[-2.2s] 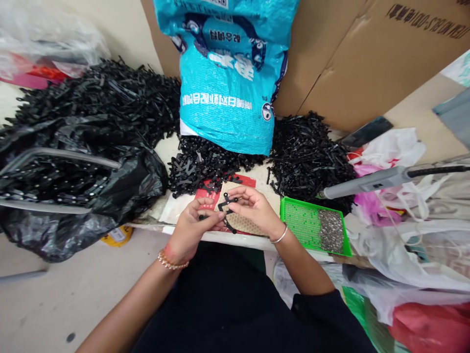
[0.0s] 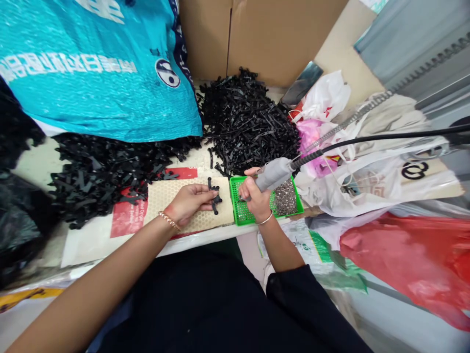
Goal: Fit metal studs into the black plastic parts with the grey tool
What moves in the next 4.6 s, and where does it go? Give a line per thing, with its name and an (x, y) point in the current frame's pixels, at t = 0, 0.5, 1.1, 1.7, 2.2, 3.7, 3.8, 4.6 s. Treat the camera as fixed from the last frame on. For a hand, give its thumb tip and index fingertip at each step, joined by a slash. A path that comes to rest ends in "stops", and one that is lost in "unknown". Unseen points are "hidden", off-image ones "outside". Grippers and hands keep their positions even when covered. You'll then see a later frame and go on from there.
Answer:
grey electric screwdriver: (267, 178) (265, 180) (284, 169) (246, 156) (245, 157) (245, 160) (246, 159) (223, 154)
black plastic linkage part: (214, 196) (214, 196) (214, 196) (213, 196) (213, 196) hidden (241, 187) (224, 187)
left hand: (222, 193)/(215, 196) (223, 193)/(216, 196) (224, 194)/(214, 196) (224, 194)/(214, 196) (223, 193)/(215, 196) (243, 194)/(240, 193) (242, 196)/(239, 194) (226, 198)/(224, 197)
right hand: (247, 178)/(247, 175) (244, 179)/(245, 176) (263, 164)/(261, 154) (233, 148)/(233, 147) (230, 152)/(231, 150) (228, 174)/(233, 151) (255, 180)/(249, 154) (274, 187)/(273, 187)

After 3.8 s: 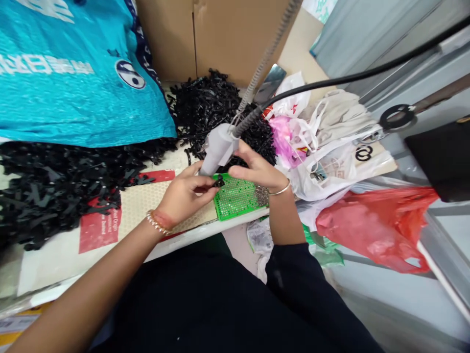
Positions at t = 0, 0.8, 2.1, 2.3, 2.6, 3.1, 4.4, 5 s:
grey electric screwdriver: (217, 153) (191, 150) (193, 158) (193, 160) (194, 159) (194, 160) (191, 160) (195, 165)
black plastic linkage part: (218, 181) (201, 183) (198, 191) (198, 191) (199, 191) (199, 192) (196, 193) (201, 198)
left hand: (219, 190)/(217, 189) (203, 193)/(201, 193) (194, 197)/(195, 196) (195, 197)/(196, 196) (196, 197)/(197, 196) (196, 197)/(198, 197) (193, 199)/(194, 199) (197, 203)/(200, 201)
right hand: (227, 172)/(220, 149) (253, 181)/(253, 182) (229, 184)/(226, 181) (230, 185)/(227, 181) (228, 185)/(225, 182) (228, 184)/(226, 182) (244, 180)/(238, 176) (253, 180)/(249, 178)

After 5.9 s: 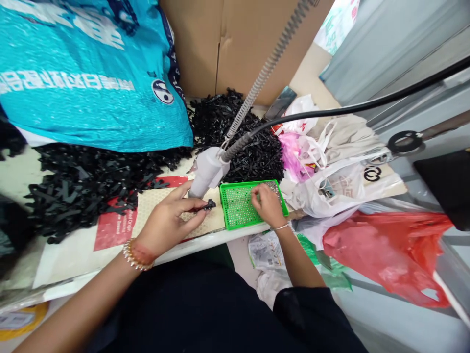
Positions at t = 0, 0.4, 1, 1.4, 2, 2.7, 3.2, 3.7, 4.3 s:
grey electric screwdriver: (207, 175) (208, 177) (206, 175) (207, 176) (210, 175) (211, 176) (238, 186) (256, 173) (256, 179)
black plastic linkage part: (209, 205) (209, 207) (207, 208) (208, 208) (210, 208) (211, 209) (224, 219) (161, 229) (195, 201)
left hand: (205, 209)/(207, 206) (204, 212)/(207, 208) (202, 212)/(205, 209) (203, 213)/(207, 210) (205, 211)/(209, 209) (207, 212)/(209, 211) (221, 227)/(224, 220) (175, 232)/(174, 233) (196, 197)/(197, 199)
right hand: (253, 195)/(251, 194) (235, 202)/(234, 202) (233, 203)/(228, 198) (238, 204)/(233, 199) (233, 203)/(233, 202) (239, 206)/(231, 204) (211, 201)/(210, 175) (230, 179)/(231, 168) (239, 182)/(237, 176)

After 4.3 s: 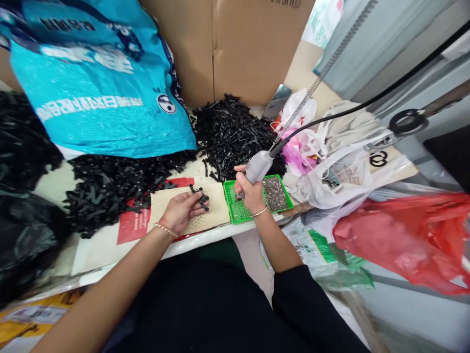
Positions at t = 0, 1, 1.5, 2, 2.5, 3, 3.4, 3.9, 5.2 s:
grey electric screwdriver: (254, 172) (254, 179) (252, 180) (253, 181) (257, 178) (236, 170) (235, 171) (234, 174) hidden
left hand: (202, 194)/(202, 196) (205, 199)/(203, 199) (205, 199)/(203, 199) (206, 198)/(203, 199) (206, 197)/(202, 199) (207, 197)/(201, 199) (206, 197)/(201, 199) (207, 197)/(201, 199) (213, 194)/(203, 203)
right hand: (237, 175)/(236, 171) (237, 180)/(237, 178) (235, 181)/(235, 180) (234, 183)/(235, 182) (243, 176)/(242, 175) (219, 166)/(217, 168) (218, 168)/(217, 169) (216, 172)/(217, 171) unknown

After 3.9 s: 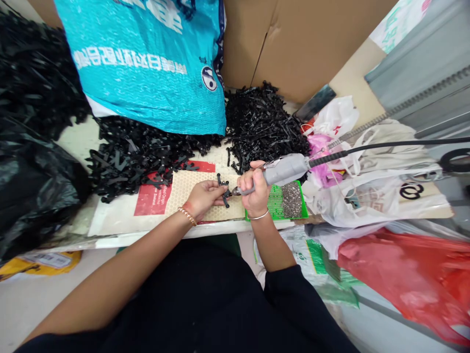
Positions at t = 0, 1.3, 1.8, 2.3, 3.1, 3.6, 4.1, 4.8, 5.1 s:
grey electric screwdriver: (273, 176) hidden hidden (292, 181) (285, 186) (284, 186) (296, 184) (268, 160) (268, 160)

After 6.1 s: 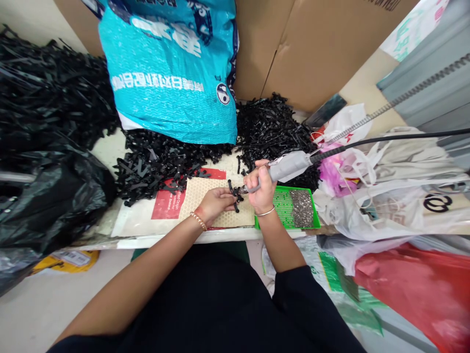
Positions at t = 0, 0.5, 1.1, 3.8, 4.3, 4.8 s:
left hand: (241, 200)/(238, 195) (240, 199)/(238, 194) (242, 200)/(238, 196) outside outside outside

